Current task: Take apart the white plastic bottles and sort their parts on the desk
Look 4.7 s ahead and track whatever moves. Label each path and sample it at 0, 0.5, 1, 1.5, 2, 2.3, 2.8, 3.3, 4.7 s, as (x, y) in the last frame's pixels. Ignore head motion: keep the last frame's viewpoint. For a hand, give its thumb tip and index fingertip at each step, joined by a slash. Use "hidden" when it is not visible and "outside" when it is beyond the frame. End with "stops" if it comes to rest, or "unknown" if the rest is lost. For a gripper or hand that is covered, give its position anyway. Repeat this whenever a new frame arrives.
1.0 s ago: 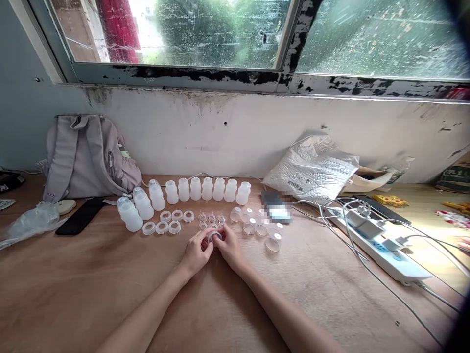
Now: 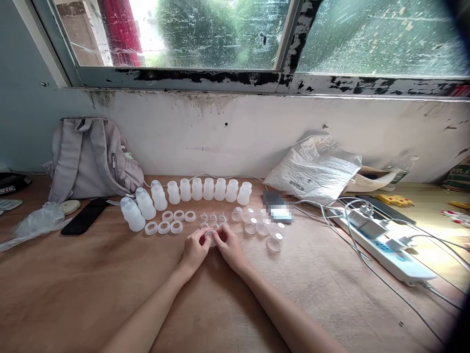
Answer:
white plastic bottle: (174, 193) (174, 193) (174, 193) (174, 193) (174, 193) (174, 193) (174, 193) (175, 194) (204, 234)
white screw ring: (211, 236) (212, 236) (210, 237) (210, 236) (208, 238) (208, 238) (208, 236) (208, 235) (219, 227)
clear silicone nipple: (211, 235) (212, 235) (211, 236) (213, 235) (213, 238) (214, 238) (214, 237) (213, 236) (227, 225)
left hand: (208, 236)/(214, 230) (210, 237)/(211, 231) (213, 240)/(212, 235) (211, 237)/(212, 230) (205, 233)/(211, 229) (204, 235)/(212, 229) (198, 223)/(203, 214) (180, 191)/(176, 189) (207, 241)/(207, 225)
right hand: (214, 232)/(217, 238) (215, 231)/(216, 235) (215, 235)/(217, 237) (211, 236)/(218, 236) (215, 234)/(216, 236) (216, 239)/(217, 237) (218, 239)/(220, 236) (218, 239)/(220, 236) (234, 224)/(233, 221)

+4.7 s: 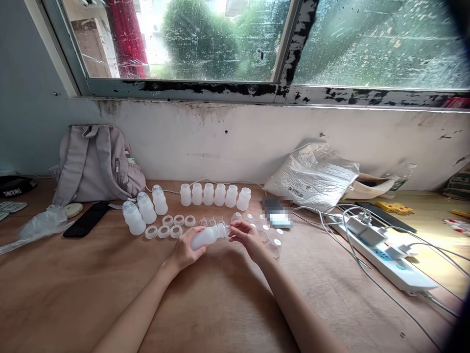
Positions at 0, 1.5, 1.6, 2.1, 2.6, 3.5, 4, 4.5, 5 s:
white plastic bottle: (203, 238) (211, 248) (213, 257) (221, 251) (208, 240) (204, 243) (205, 245) (209, 254) (208, 253)
white screw ring: (218, 231) (221, 234) (226, 241) (231, 238) (220, 230) (218, 236) (219, 239) (222, 248) (221, 246)
clear silicone nipple: (225, 229) (224, 228) (229, 236) (227, 231) (226, 226) (224, 234) (225, 237) (227, 246) (226, 244)
clear dome cap: (250, 232) (250, 232) (250, 232) (250, 232) (249, 228) (227, 234) (224, 237) (226, 246) (226, 244)
left hand: (206, 245)/(206, 229) (215, 243)/(219, 241) (217, 246)/(226, 251) (228, 258)/(227, 241) (213, 246)/(210, 228) (208, 251)/(209, 231) (208, 253)/(211, 232) (213, 262)/(215, 239) (211, 260)/(213, 238)
right hand: (233, 228)/(232, 226) (227, 228)/(221, 228) (227, 231)/(219, 226) (226, 229)/(225, 233) (247, 224)/(248, 220) (230, 227)/(228, 234) (229, 228)/(230, 238) (231, 232)/(234, 245) (229, 231)/(230, 243)

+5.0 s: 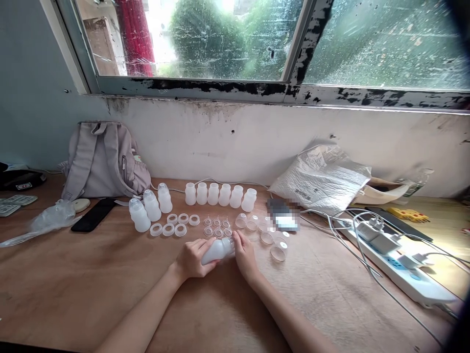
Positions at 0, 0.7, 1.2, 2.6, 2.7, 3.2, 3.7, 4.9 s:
white plastic bottle: (213, 253) (198, 232) (200, 237) (177, 198) stops
white screw ring: (226, 247) (197, 221) (199, 222) hidden hidden (177, 188) stops
clear silicone nipple: (231, 245) (197, 217) (199, 215) hidden hidden (176, 183) stops
clear dome cap: (231, 245) (197, 217) (199, 215) hidden hidden (176, 183) stops
white screw ring: (181, 229) (181, 229) (181, 229) (181, 229) (181, 229) (180, 231) (217, 236) (221, 242)
clear silicone nipple: (228, 231) (228, 231) (228, 231) (228, 231) (228, 231) (228, 231) (237, 230) (224, 239)
left hand: (216, 260)/(218, 239) (209, 240)/(197, 226) (202, 225)/(200, 213) (179, 188)/(179, 177) (183, 194)/(183, 186) (186, 234)/(185, 232) (213, 227)/(217, 232) (220, 239)/(223, 232)
right hand: (234, 232)/(235, 244) (223, 238)/(218, 236) (226, 234)/(222, 234) (225, 233)/(223, 236) (227, 232)/(225, 236) (231, 234)/(232, 225) (237, 229)/(234, 228) (224, 238)/(222, 237)

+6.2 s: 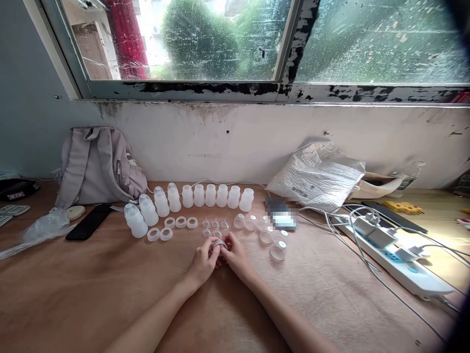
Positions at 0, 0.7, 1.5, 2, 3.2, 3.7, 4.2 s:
white plastic bottle: (188, 196) (188, 196) (188, 196) (188, 196) (188, 197) (199, 241) (203, 245)
white screw ring: (220, 247) (221, 248) (210, 239) (209, 245) (221, 233) (222, 230) (225, 229)
clear silicone nipple: (220, 245) (221, 247) (215, 238) (214, 243) (226, 232) (227, 230) (229, 231)
left hand: (220, 246)/(222, 243) (219, 260)/(225, 241) (208, 234)/(214, 236) (211, 235)/(214, 243) (193, 197)/(192, 197) (191, 231)/(194, 228) (210, 244)/(202, 226)
right hand: (219, 244)/(223, 244) (224, 245)/(227, 245) (220, 239)/(219, 244) (218, 243)/(219, 250) (229, 233)/(229, 238) (231, 231)/(231, 234) (234, 229)/(234, 230)

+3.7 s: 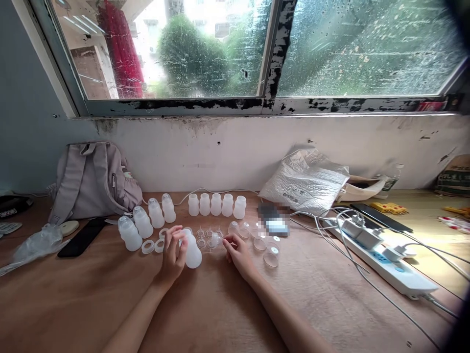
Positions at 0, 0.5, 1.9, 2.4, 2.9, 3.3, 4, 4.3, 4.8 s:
white plastic bottle: (191, 251) (195, 255) (198, 257) (200, 261) (196, 256) (198, 258) (209, 278) (212, 265) (210, 263)
white screw ring: (215, 239) (218, 238) (213, 249) (215, 256) (212, 251) (213, 253) (222, 256) (223, 253) (223, 252)
clear silicone nipple: (220, 239) (223, 239) (219, 245) (221, 254) (218, 248) (218, 250) (226, 250) stops
left hand: (184, 241)/(187, 238) (204, 254)/(196, 236) (206, 262)/(205, 246) (208, 268)/(209, 250) (206, 261)/(205, 247) (207, 264)/(206, 249) (219, 270)/(222, 270) (223, 275)/(220, 266) (218, 269)/(213, 249)
right hand: (224, 240)/(225, 243) (227, 237)/(227, 239) (224, 242)/(228, 251) (221, 244)/(230, 253) (222, 245)/(226, 253) (220, 245)/(229, 255) (217, 252)/(211, 245) (214, 248)/(215, 251) (212, 249)/(213, 249)

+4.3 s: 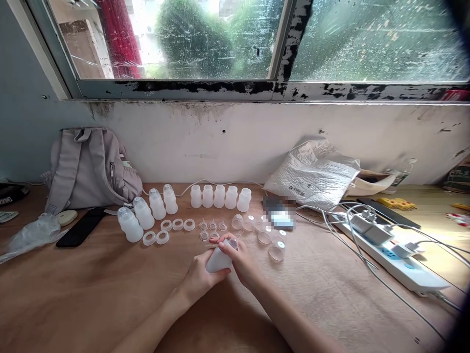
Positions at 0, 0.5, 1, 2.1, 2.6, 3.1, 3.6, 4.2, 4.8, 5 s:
white plastic bottle: (218, 261) (216, 258) (208, 248) (207, 250) (207, 252) (207, 250) (214, 254) (215, 253) (186, 198) (185, 199)
white screw ring: (229, 247) (229, 246) (218, 238) (218, 240) (219, 243) (217, 241) (214, 237) (216, 237) (185, 188) (184, 188)
clear silicone nipple: (234, 243) (233, 243) (224, 234) (225, 237) (225, 240) (223, 237) (215, 230) (215, 230) (185, 181) (183, 183)
clear dome cap: (264, 235) (264, 235) (264, 235) (226, 237) (224, 240) (222, 237) (215, 230) (215, 231) (185, 181) (184, 183)
left hand: (228, 269)/(225, 259) (223, 262)/(218, 242) (212, 254)/(207, 235) (212, 257)/(209, 236) (211, 259)/(209, 239) (210, 256)/(207, 237) (216, 257)/(214, 237) (218, 239)/(216, 224) (189, 183)/(185, 179) (188, 185)/(184, 183)
right hand: (220, 242)/(221, 245) (218, 243)/(218, 243) (263, 225)/(270, 229) (231, 235)/(229, 233) (229, 237)/(228, 239) (227, 236)/(224, 234) (221, 245)/(218, 231) (233, 233)/(227, 228) (226, 236)/(222, 236) (224, 237)/(222, 236)

